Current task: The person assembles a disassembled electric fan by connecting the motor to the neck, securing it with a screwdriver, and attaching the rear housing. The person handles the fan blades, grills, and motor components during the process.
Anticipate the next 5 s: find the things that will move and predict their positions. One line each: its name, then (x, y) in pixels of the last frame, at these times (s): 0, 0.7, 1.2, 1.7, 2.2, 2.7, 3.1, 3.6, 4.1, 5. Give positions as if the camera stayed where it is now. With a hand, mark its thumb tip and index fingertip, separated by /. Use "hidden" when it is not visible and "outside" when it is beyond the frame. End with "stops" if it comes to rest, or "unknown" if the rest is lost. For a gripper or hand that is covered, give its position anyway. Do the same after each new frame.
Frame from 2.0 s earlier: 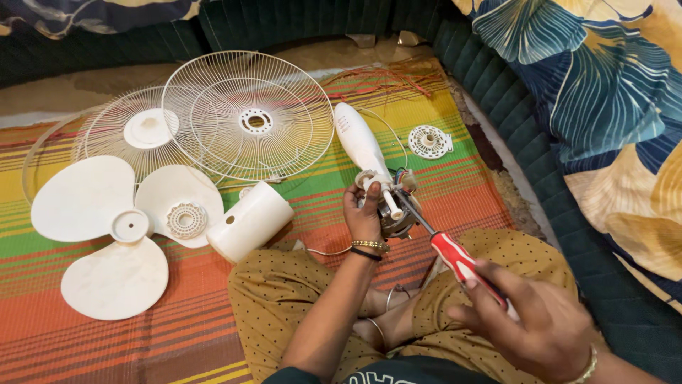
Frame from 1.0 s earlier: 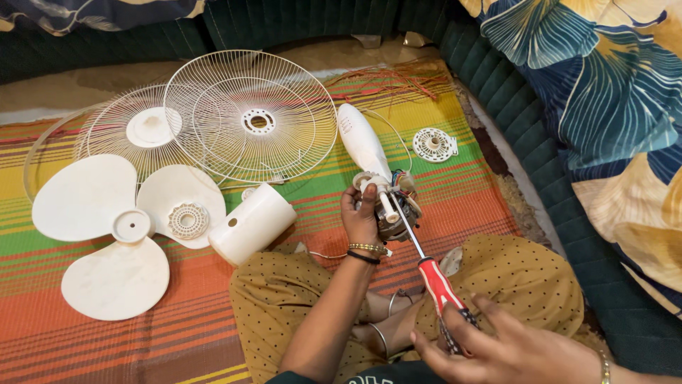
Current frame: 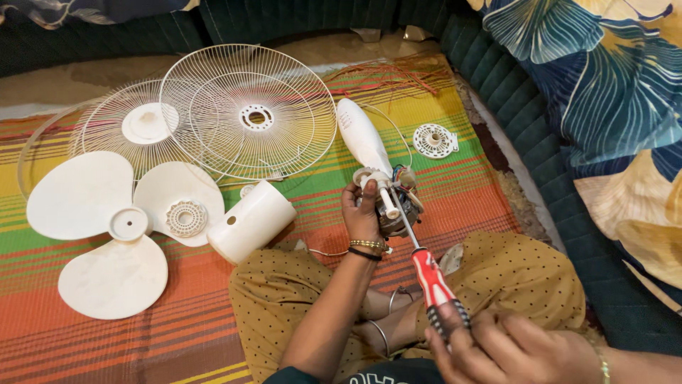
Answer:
flag-patterned screwdriver: (426, 271) (429, 269) (433, 269) (434, 261) (420, 272) (426, 259) (435, 254) (417, 267) (442, 256) (451, 172)
fan motor with white neck: (372, 163) (374, 162) (374, 163) (373, 163) (370, 161) (370, 162) (371, 162) (370, 166) (370, 169) (362, 178)
left hand: (370, 184)/(363, 179) (367, 183)/(362, 179) (367, 183)/(362, 179) (363, 185)/(358, 180) (361, 185)/(357, 180) (361, 186)/(357, 180) (362, 186)/(357, 180) (348, 184)/(351, 183) (353, 191)/(353, 188) (374, 226)/(358, 212)
right hand: (460, 323)/(434, 323) (456, 332)/(444, 313) (467, 343)/(420, 348) (437, 317)/(457, 309) (464, 362)/(423, 352) (443, 336)/(468, 313) (455, 313)/(440, 314) (445, 324)/(431, 319) (441, 273)/(502, 297) (483, 180)/(467, 188)

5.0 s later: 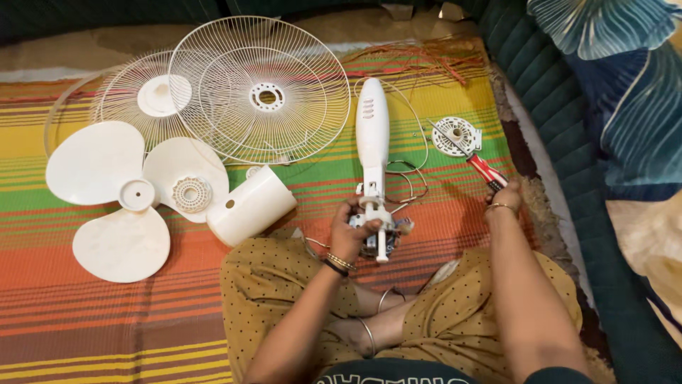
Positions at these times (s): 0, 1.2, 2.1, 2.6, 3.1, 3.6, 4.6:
flag-patterned screwdriver: (480, 166) (478, 192) stops
fan motor with white neck: (373, 169) (360, 167) (361, 165) (372, 153) (361, 164) (362, 160) (354, 167)
white cylindrical motor housing: (252, 207) (252, 207) (222, 216) (278, 230) (277, 158) (320, 136) (308, 167)
left hand: (379, 222)/(365, 204) (359, 225)/(346, 203) (293, 208)/(280, 182) (291, 229)/(289, 224) (287, 208)/(284, 195) (320, 205)/(332, 187) (303, 223)/(311, 210)
right hand: (517, 178)/(497, 185) (382, 252)/(364, 204) (361, 213)/(357, 185) (393, 182)/(400, 153) (356, 208)/(359, 180) (350, 208)/(366, 178) (330, 231)/(363, 176)

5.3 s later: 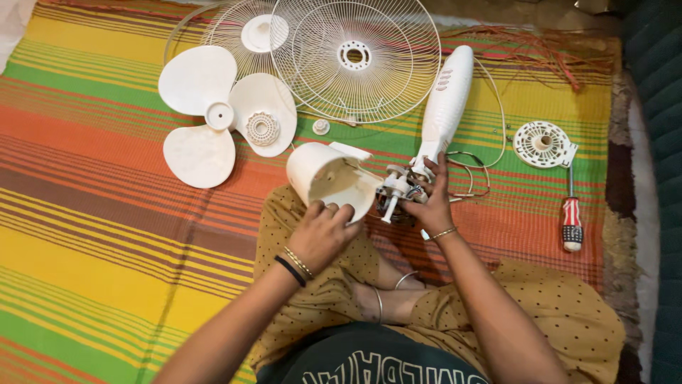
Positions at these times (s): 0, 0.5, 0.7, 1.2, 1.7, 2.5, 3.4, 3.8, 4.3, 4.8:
white cylindrical motor housing: (330, 179) (370, 161) (385, 155) (396, 142) (381, 163) (355, 265) (383, 256) (409, 257) (434, 259) (438, 269)
left hand: (345, 235)/(354, 227) (351, 204)/(355, 171) (373, 200)/(370, 149) (398, 169)/(408, 101) (408, 147)/(399, 124) (382, 234)/(355, 213) (420, 184)/(397, 201) (393, 165)/(393, 191) (399, 170)/(397, 169) (417, 180)/(426, 186)
right hand: (402, 204)/(441, 153) (409, 205)/(452, 156) (410, 204)/(453, 157) (409, 206)/(448, 157) (411, 209)/(448, 158) (412, 212)/(445, 160) (422, 214)/(423, 177) (428, 207)/(422, 184) (444, 212)/(439, 190) (464, 244)/(493, 218)

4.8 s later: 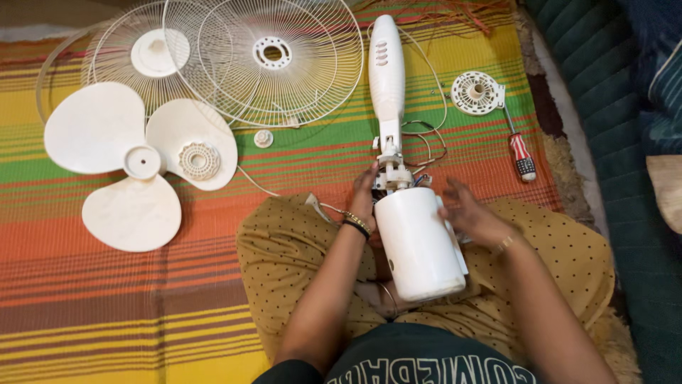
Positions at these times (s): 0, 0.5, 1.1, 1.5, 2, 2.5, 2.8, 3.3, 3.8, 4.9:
fan motor with white neck: (389, 123) (396, 128) (411, 118) (409, 107) (418, 100) (422, 90) (417, 100) (413, 106) (400, 94) (409, 79)
white cylindrical motor housing: (420, 243) (408, 257) (448, 251) (444, 228) (418, 195) (416, 188) (446, 215) (496, 227) (468, 151) (350, 152)
left hand: (375, 164)/(382, 166) (372, 169)/(387, 167) (360, 162)/(394, 149) (368, 159)/(403, 148) (379, 151)/(418, 146) (386, 145)/(429, 136) (380, 162)/(422, 155) (379, 167)/(423, 156) (385, 188)/(418, 160) (389, 186)/(394, 167)
right hand: (437, 213)/(452, 180) (432, 271)/(449, 227) (484, 213)/(476, 207) (481, 203)/(464, 198) (466, 173)/(444, 164) (475, 178)/(467, 165) (479, 172)/(462, 169) (470, 169)/(458, 143) (432, 110)/(429, 98) (387, 198)/(390, 77)

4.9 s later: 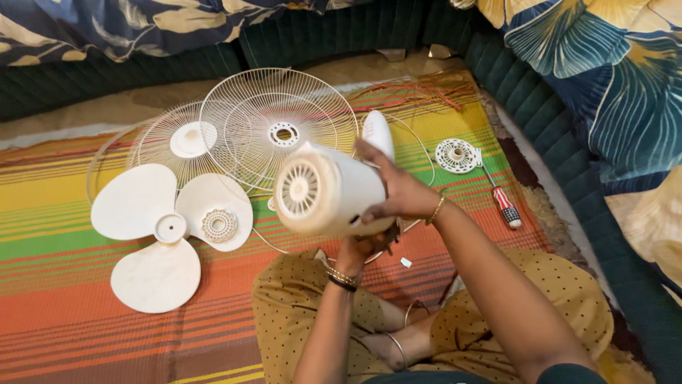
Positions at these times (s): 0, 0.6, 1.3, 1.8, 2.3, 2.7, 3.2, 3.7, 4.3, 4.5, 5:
fan motor with white neck: (379, 144) (380, 165) (385, 227) (394, 248) (392, 248) (385, 258) (384, 265) (380, 207) (376, 137) (378, 130) (374, 131)
white cylindrical motor housing: (332, 192) (321, 273) (397, 143) (393, 165) (387, 167) (366, 172) (377, 179) (376, 201) (391, 211) (395, 201) (403, 199)
left hand: (370, 226)/(376, 213) (349, 243)/(348, 219) (403, 248)/(374, 212) (405, 252)/(372, 222) (336, 230)/(360, 215) (347, 237)/(379, 230) (323, 239)/(368, 218) (339, 240)/(379, 231) (319, 238)/(364, 220) (316, 243)/(368, 221) (334, 249)/(384, 221)
right hand: (363, 226)/(359, 140) (373, 272)/(369, 250) (452, 188)/(435, 178) (444, 212)/(434, 203) (446, 219)/(432, 186) (424, 222)/(441, 177) (437, 245)/(433, 183) (420, 258)/(424, 205) (386, 235)/(394, 167) (387, 216)/(401, 160) (386, 206)/(406, 164)

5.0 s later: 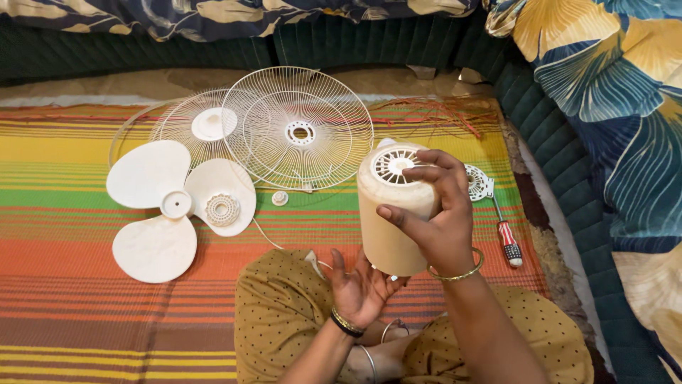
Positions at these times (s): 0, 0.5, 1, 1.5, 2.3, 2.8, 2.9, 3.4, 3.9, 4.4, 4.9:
fan motor with white neck: (387, 143) (391, 151) (389, 179) (375, 202) (416, 186) (426, 183) (426, 182) (424, 179) (416, 182) (392, 190) (381, 182)
white cylindrical motor housing: (397, 209) (398, 216) (355, 212) (327, 218) (334, 223) (348, 233) (352, 233) (357, 237) (360, 243) (368, 259) (366, 239)
left hand: (330, 249)/(384, 231) (393, 272)/(398, 251) (341, 260)/(356, 240) (317, 255)/(333, 240) (305, 248)/(318, 228) (325, 242)/(344, 238) (333, 241)/(358, 242) (340, 244)/(362, 241) (330, 245)/(366, 247) (335, 257)/(373, 258) (351, 246)/(349, 244)
right hand: (380, 213)/(406, 176) (403, 204)/(419, 166) (376, 269)/(389, 209) (389, 221)/(397, 211) (399, 201)/(398, 197) (403, 201)/(423, 194) (403, 199)/(425, 193) (418, 198)/(424, 182) (408, 189)/(407, 185) (384, 184)/(389, 190) (377, 183)/(377, 187)

